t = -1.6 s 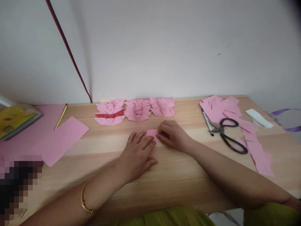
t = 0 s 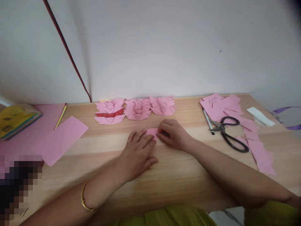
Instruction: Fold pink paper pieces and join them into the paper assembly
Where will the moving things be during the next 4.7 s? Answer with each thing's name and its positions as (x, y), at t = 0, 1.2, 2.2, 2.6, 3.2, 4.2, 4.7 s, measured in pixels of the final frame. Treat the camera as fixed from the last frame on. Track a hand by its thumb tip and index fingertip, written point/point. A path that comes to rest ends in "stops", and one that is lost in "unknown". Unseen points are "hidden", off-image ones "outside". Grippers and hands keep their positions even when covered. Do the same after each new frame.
left hand: (157, 160)/(157, 143) (156, 160)/(157, 143) (158, 159)/(158, 145) (159, 165)/(161, 159) (157, 160)/(156, 141) stops
right hand: (159, 134)/(161, 134) (161, 132)/(163, 131) (159, 135)/(160, 134) (157, 143)/(153, 137) (158, 140)/(152, 135) (158, 141)/(158, 139) (158, 141)/(161, 141)

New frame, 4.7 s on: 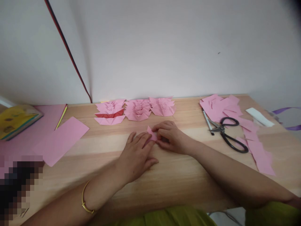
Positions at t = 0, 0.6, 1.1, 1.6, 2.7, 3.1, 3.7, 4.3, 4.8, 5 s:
left hand: (157, 160)/(156, 142) (157, 160)/(156, 142) (157, 160)/(157, 142) (157, 160)/(156, 142) (157, 160)/(156, 142) (157, 160)/(157, 142) (157, 160)/(156, 142) (157, 160)/(156, 144) (156, 160)/(155, 146) (156, 160)/(154, 149)
right hand: (158, 141)/(161, 141) (159, 141)/(156, 139) (158, 142)/(157, 139) (158, 141)/(157, 140) (159, 141)/(158, 140) (158, 141)/(158, 140) (158, 141)/(158, 140) (160, 140)/(158, 140) (162, 137)/(156, 136) (159, 141)/(155, 135)

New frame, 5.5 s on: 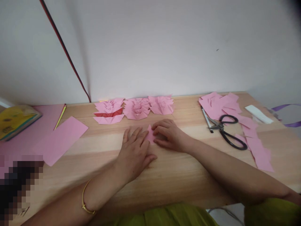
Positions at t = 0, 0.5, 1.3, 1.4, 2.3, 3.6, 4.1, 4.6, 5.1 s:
left hand: (155, 155)/(149, 147) (153, 151)/(147, 135) (155, 157)/(152, 145) (155, 157)/(152, 145) (155, 158)/(153, 145) (157, 159)/(154, 144) (143, 147)/(141, 150) (141, 141)/(139, 143) (144, 139)/(143, 135)
right hand: (156, 141)/(155, 136) (155, 144)/(155, 143) (156, 140)/(158, 136) (155, 141)/(158, 136) (155, 141)/(158, 135) (159, 134)/(158, 133) (155, 142)/(153, 142) (155, 140)/(154, 135) (157, 141)/(154, 134)

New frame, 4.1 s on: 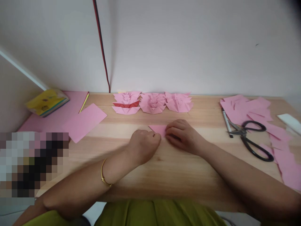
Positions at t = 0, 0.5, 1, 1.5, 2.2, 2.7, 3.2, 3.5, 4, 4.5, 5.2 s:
folded pink paper piece: (159, 130) (161, 129) (166, 130) (170, 133) (166, 132) (165, 127) (164, 125) (164, 127) (162, 121) (164, 115) (162, 118)
left hand: (156, 139)/(154, 142) (154, 133)/(152, 136) (159, 132)/(157, 128) (159, 133)/(166, 120) (164, 138)/(165, 127) (156, 126)/(157, 131) (157, 124)/(158, 129) (164, 127)/(167, 131) (164, 121)/(162, 124) (161, 119)/(163, 112) (156, 113)/(159, 116)
right hand: (169, 136)/(167, 137) (169, 135)/(168, 130) (170, 136)/(168, 129) (171, 137)/(175, 137) (172, 134)/(168, 135) (173, 128)/(170, 129) (178, 124)/(175, 132) (175, 133)/(173, 138) (175, 126)/(171, 135) (173, 111)/(167, 118) (168, 119)/(167, 123)

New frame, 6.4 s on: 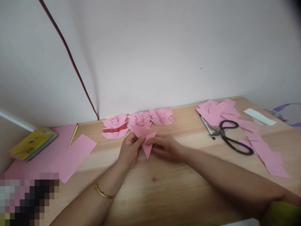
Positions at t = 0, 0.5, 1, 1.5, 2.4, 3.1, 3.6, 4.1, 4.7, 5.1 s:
folded pink paper piece: (145, 138) (149, 143) (150, 129) (140, 134) (144, 136) (147, 135) stops
left hand: (145, 137)/(146, 132) (151, 142)/(151, 138) (132, 129)/(146, 127) (142, 134)/(140, 126) (147, 137)/(146, 131) (152, 140)/(152, 141) (152, 141)/(153, 142) (151, 141)/(153, 142) (152, 142)/(154, 143) (154, 144)/(154, 145)
right hand: (152, 147)/(147, 144) (156, 139)/(155, 134) (154, 134)/(154, 133) (159, 136)/(156, 131) (152, 141)/(153, 144) (152, 140)/(152, 146) (153, 141)/(153, 147) (154, 143)/(154, 148) (153, 140)/(153, 144) (152, 141)/(153, 144)

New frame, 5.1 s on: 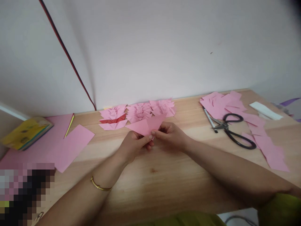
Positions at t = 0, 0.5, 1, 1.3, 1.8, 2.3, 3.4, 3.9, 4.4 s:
folded pink paper piece: (147, 126) (149, 127) (149, 129) (149, 129) (151, 131) (153, 131) (157, 135) (157, 135) (144, 122)
left hand: (154, 136)/(154, 137) (155, 137)/(154, 142) (154, 139)/(149, 147) (152, 138)/(146, 147) (151, 138)/(144, 146) (153, 140)/(146, 147) (157, 144)/(152, 150) (159, 147)/(155, 153) (151, 133)/(149, 139)
right hand: (153, 133)/(153, 136) (153, 132)/(151, 136) (158, 122)/(157, 127) (159, 123)/(160, 125) (164, 128)/(167, 129) (169, 125)/(184, 123) (160, 128)/(166, 132) (162, 124)/(174, 131) (160, 134)/(155, 130)

